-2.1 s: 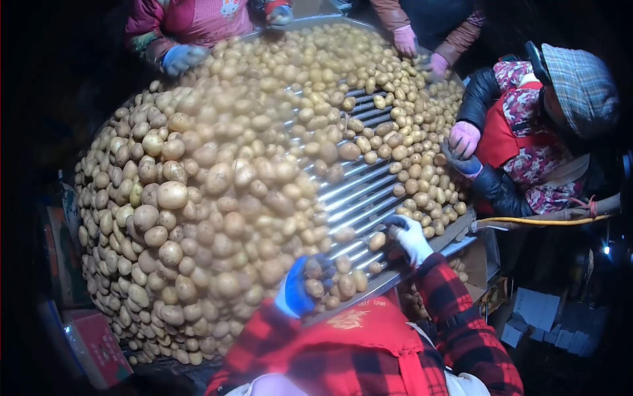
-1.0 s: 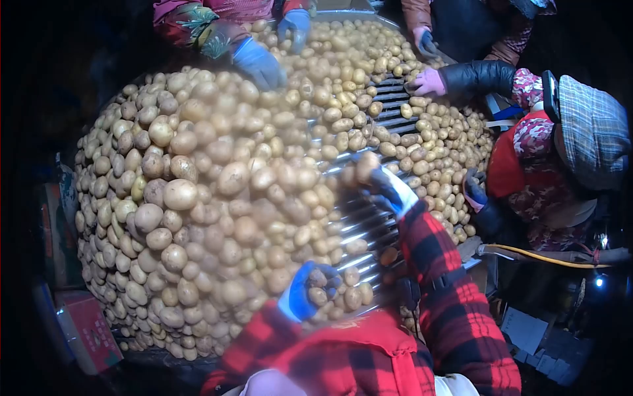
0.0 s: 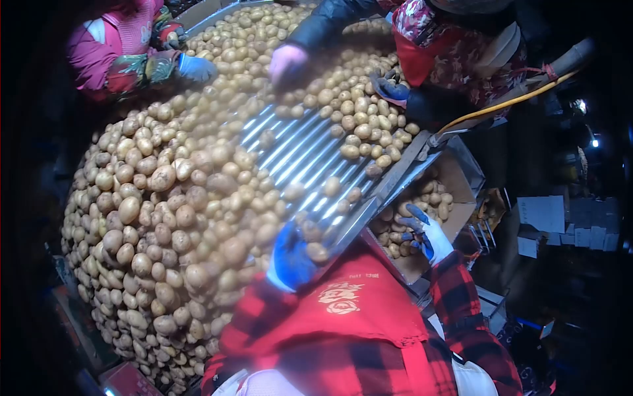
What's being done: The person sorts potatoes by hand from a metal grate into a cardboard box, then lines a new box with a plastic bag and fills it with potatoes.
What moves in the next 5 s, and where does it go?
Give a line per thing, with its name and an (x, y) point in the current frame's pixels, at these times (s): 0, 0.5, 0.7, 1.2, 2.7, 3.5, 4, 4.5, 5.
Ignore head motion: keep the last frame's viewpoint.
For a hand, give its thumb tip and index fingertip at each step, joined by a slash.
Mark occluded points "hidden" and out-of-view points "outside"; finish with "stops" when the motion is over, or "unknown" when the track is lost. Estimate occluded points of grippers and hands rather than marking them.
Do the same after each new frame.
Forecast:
handful of small potatoes: (314, 243) (318, 236) (362, 259) (428, 298) hidden hidden hidden hidden hidden
small oval potato: hidden hidden hidden hidden hidden hidden (289, 74) (376, 98) (484, 223)
left hand: (287, 225)/(313, 215) (298, 224)/(319, 202) (338, 244)/(345, 226) (419, 311)/(434, 282) (271, 193)/(262, 172) (246, 181)/(234, 160) (248, 180)/(236, 160) (247, 178)/(237, 159) (242, 175)/(234, 157)
right hand: (408, 220)/(405, 212) (371, 256)/(348, 227) (374, 257)/(352, 233) (435, 294)/(427, 292) (339, 201)/(331, 176) (327, 81)/(323, 67) (294, 72)/(288, 74) (382, 104)/(371, 92) (491, 224)/(485, 215)

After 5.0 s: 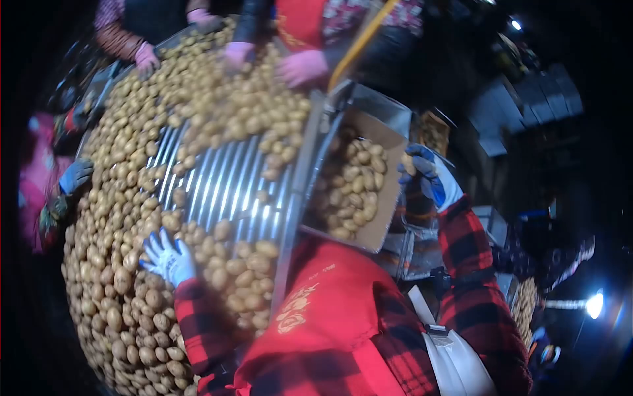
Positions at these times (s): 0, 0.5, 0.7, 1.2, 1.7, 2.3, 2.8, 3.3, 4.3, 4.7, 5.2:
left hand: (176, 240)/(161, 229) (178, 239)/(162, 231) (178, 238)/(161, 229) (178, 241)/(162, 231) (180, 242)/(163, 230) (178, 241)/(159, 226) (129, 210)/(123, 166) (159, 222)/(160, 173) (185, 232)/(176, 221) stops
right hand: (416, 162)/(407, 155) (431, 261)/(431, 250) (431, 247)/(430, 248) (431, 230)/(432, 224) (250, 200)/(232, 193) (185, 171)/(173, 166) (183, 164)/(169, 158) (183, 166)/(172, 157) (172, 138)/(159, 128) (111, 190)/(113, 181) (190, 186)/(172, 180)

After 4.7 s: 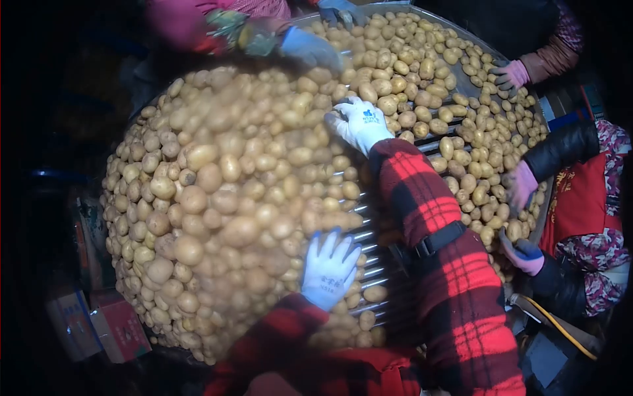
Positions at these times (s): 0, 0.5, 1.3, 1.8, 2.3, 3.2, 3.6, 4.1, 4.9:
round pinkish-tan potato: hidden hidden (353, 283) (349, 293) (348, 295) (350, 295) (344, 302) (345, 299) (345, 297)
round yellow potato: hidden hidden hidden hidden hidden (370, 201) (362, 282) (360, 275) (357, 270)
left hand: (353, 267)/(357, 248) (353, 268)/(359, 249) (362, 278)/(371, 271) (358, 273)/(373, 271) (359, 290)/(374, 271) (361, 279)/(375, 265) (365, 288)/(383, 265) (361, 274)/(376, 259) (370, 281)/(377, 268)
right hand: (327, 120)/(337, 108) (402, 239)/(399, 218) (368, 126)/(365, 102) (373, 169)/(365, 149) (323, 112)/(307, 85) (375, 199)/(363, 185) (375, 260)/(360, 247) (365, 192)/(366, 163) (391, 186)/(382, 166)

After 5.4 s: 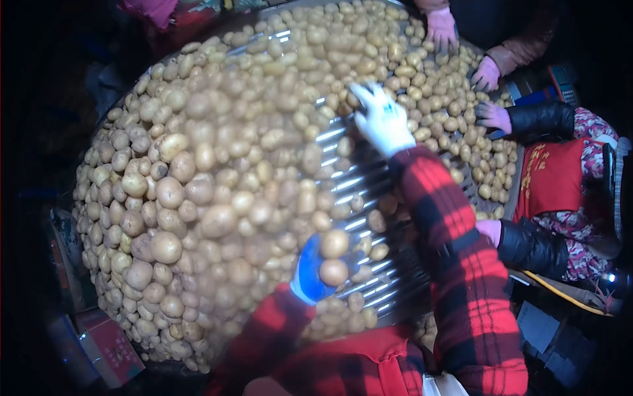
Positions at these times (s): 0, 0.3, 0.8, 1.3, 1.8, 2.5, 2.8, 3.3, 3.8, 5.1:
round pinkish-tan potato: (333, 272) (336, 268) (341, 289) (394, 332) (413, 372) (434, 363) (434, 363) hidden hidden hidden
round yellow potato: (334, 244) (337, 239) (354, 260) (405, 301) (427, 356) (457, 383) (444, 370) hidden hidden hidden
small oblong yellow potato: hidden (347, 127) (435, 309) hidden hidden hidden hidden hidden hidden hidden
left hand: (350, 241)/(355, 232) (338, 238)/(350, 225) (353, 253)/(371, 231) (397, 309)/(409, 285) (407, 350)/(417, 328) (377, 340)/(385, 332) (371, 336)/(379, 326) (375, 343)/(382, 335) (363, 321)/(373, 306) (343, 275)/(354, 260)
right hand: (361, 113)/(355, 91) (365, 152)/(353, 131) (440, 290)/(423, 279) (432, 346)/(427, 316) (425, 363)/(417, 345) (464, 386)/(468, 373) (449, 370)/(453, 360) (432, 343)/(439, 330) (412, 291)/(417, 274) (383, 162)/(376, 153)

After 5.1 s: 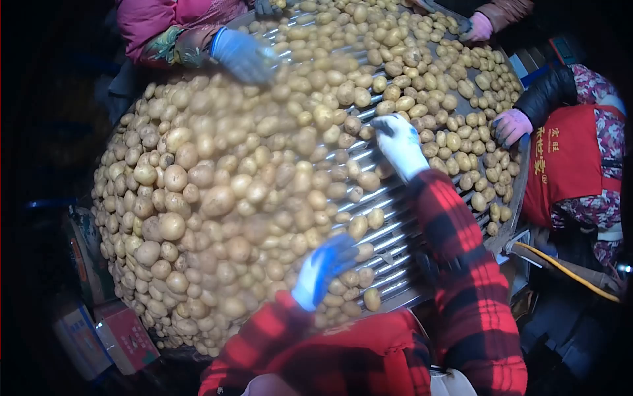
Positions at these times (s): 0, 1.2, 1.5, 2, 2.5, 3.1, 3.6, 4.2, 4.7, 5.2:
handful of small potatoes: hidden (328, 272) (322, 269) (316, 266) (322, 273) (319, 269) (322, 271) (319, 261) stops
left hand: (335, 251)/(348, 237) (329, 257)/(339, 241) (322, 246)/(338, 235) (316, 248)/(331, 248) (324, 257)/(338, 243) (304, 246)/(331, 248) (306, 243)/(327, 248) (307, 239)/(315, 255) (319, 241)/(323, 256) (322, 251)/(340, 251)
right hand: (375, 139)/(367, 132) (322, 175)/(320, 169) (344, 232)/(343, 224) (403, 185)/(404, 162) (339, 165)/(334, 153) (336, 237)/(331, 227) (343, 228)/(335, 223) (337, 158)/(327, 142) (369, 166)/(349, 146) (311, 169)/(300, 154)

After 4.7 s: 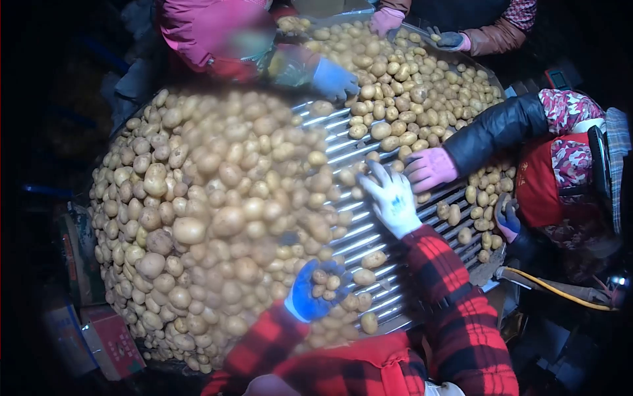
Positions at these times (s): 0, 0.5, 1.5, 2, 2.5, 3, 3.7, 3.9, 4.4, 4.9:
handful of small potatoes: (325, 284) (327, 285) (332, 285) (327, 287) (335, 297) (334, 305) (282, 339) (281, 338) (315, 339) (328, 343)
left hand: (323, 265)/(328, 279) (327, 275)/(343, 276) (328, 272)/(350, 275) (322, 269)/(348, 265) (329, 279)/(351, 287) (326, 293)/(354, 292) (273, 330)/(292, 322) (269, 329)/(288, 325) (303, 337)/(327, 325) (326, 336)/(345, 326)
right hand: (373, 197)/(356, 178) (321, 198)/(312, 182) (317, 181)/(307, 173) (335, 239)/(327, 228) (342, 241)/(331, 225) (324, 248)/(316, 244) (302, 306)/(286, 295) (282, 288)/(275, 280) (356, 284)/(345, 269) (454, 279)/(455, 262)

